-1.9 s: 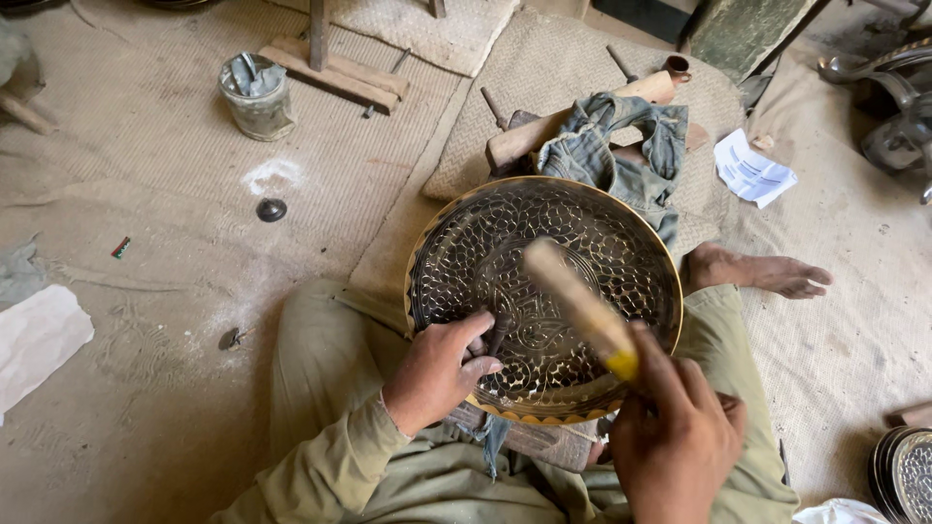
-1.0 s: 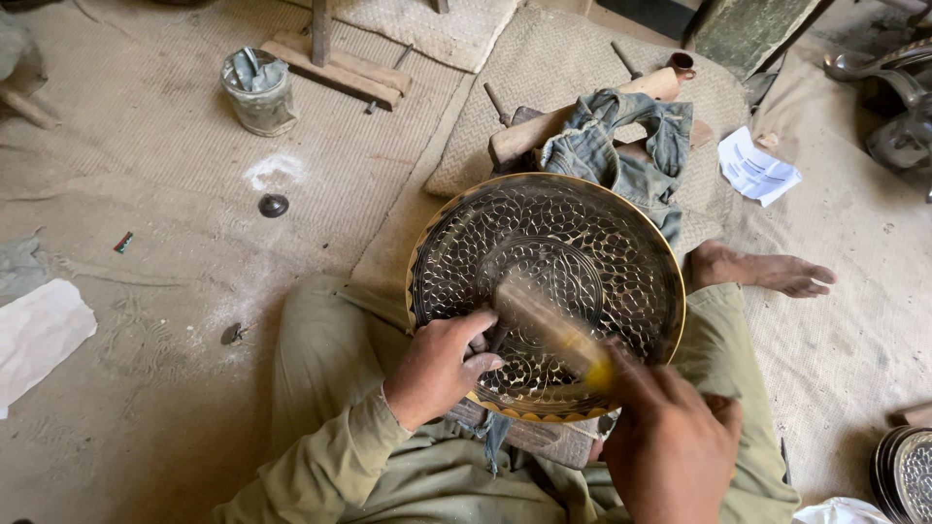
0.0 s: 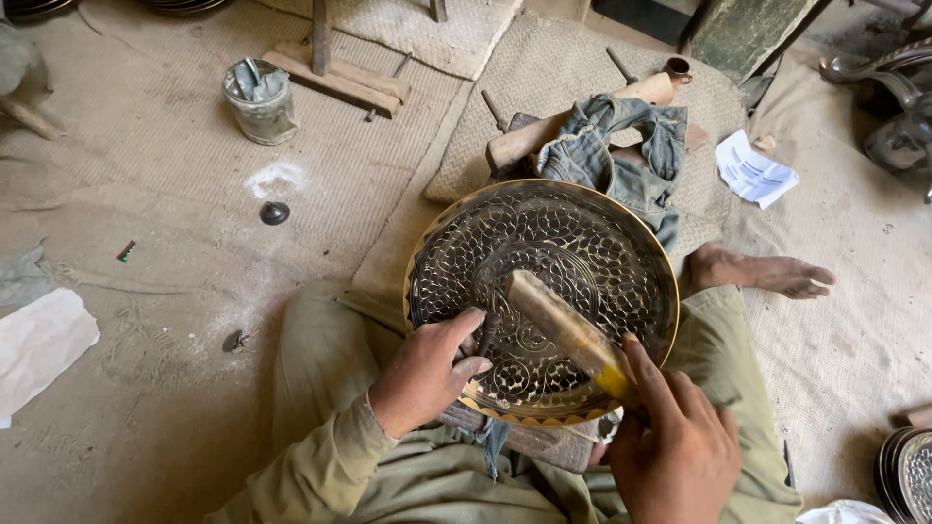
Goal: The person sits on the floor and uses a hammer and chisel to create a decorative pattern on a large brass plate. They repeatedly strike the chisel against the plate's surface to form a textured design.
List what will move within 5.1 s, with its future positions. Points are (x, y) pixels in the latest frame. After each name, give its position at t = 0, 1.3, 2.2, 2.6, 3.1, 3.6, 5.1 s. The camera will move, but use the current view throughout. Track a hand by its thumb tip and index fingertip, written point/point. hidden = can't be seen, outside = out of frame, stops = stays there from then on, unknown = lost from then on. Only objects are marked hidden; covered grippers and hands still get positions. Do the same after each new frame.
wooden mallet stick with yellow handle: (580, 341) (577, 331) (755, 446) (624, 464) (600, 356) (594, 355) (633, 368)
small metal chisel: (481, 335) (477, 335) (452, 322) (510, 326) (520, 325) (524, 325) (505, 325)
left hand: (487, 364)/(484, 325) (489, 360)/(490, 306) (486, 326)/(480, 308) (526, 344)/(521, 317) (530, 346)/(524, 318) (529, 343)/(527, 319) (516, 338)/(522, 315)
right hand: (638, 405)/(628, 336) (634, 413)/(614, 342) (644, 426)/(677, 413) (537, 431)/(552, 425) (632, 433)/(661, 386) (636, 441)/(644, 390) (603, 437)/(636, 409)

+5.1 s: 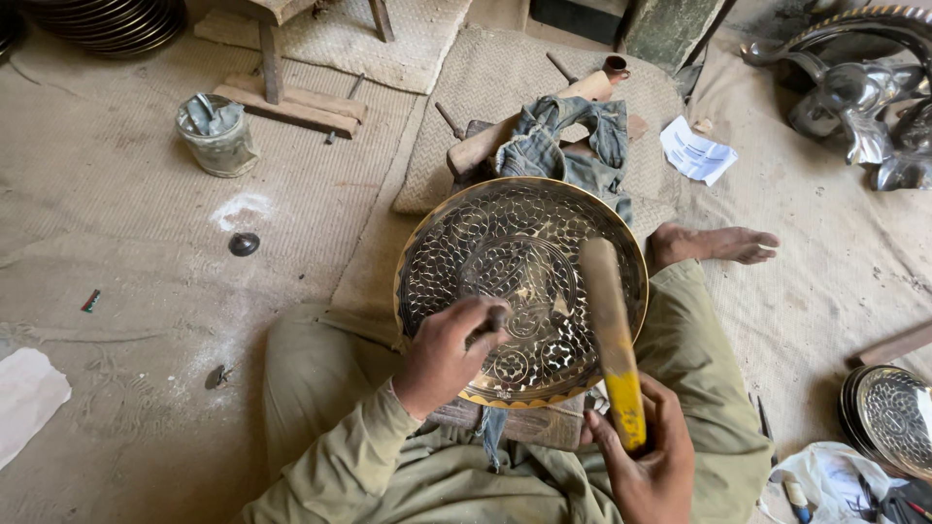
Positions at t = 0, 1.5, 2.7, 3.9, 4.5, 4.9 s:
wooden mallet stick with yellow handle: (615, 346) (592, 340) (578, 355) (577, 342) (566, 343) (575, 342)
left hand: (504, 333)/(506, 310) (513, 340)/(508, 311) (506, 346)/(508, 319) (510, 352)/(507, 329) stops
right hand: (596, 415)/(622, 384) (602, 411)/(628, 384) (607, 429)/(631, 404) (596, 411)/(615, 388) (605, 407)/(622, 386) (606, 409)/(625, 388)

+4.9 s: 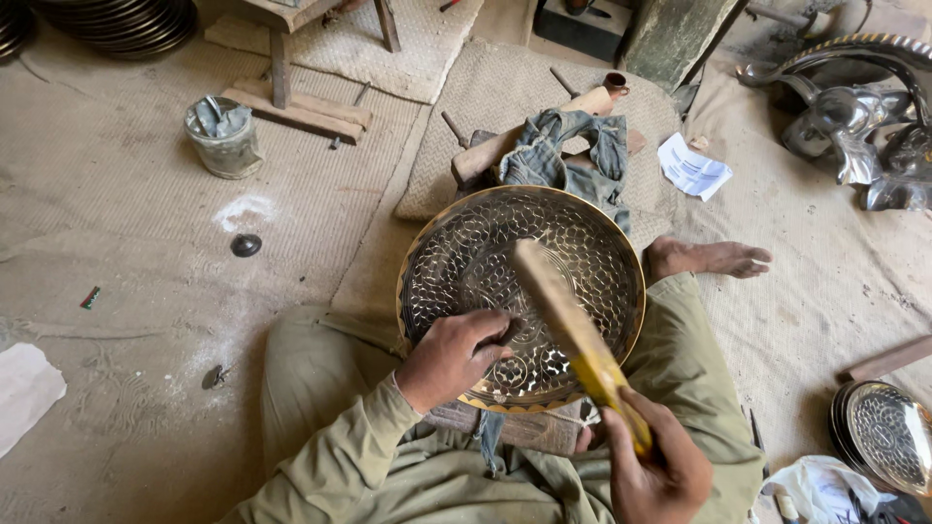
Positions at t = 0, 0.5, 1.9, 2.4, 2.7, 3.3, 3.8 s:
right hand: (611, 410)/(629, 390) (598, 412)/(615, 390) (603, 410)/(622, 392) (594, 408)/(611, 389) (602, 409)/(618, 390) (606, 411)/(625, 394) (599, 412)/(617, 395)

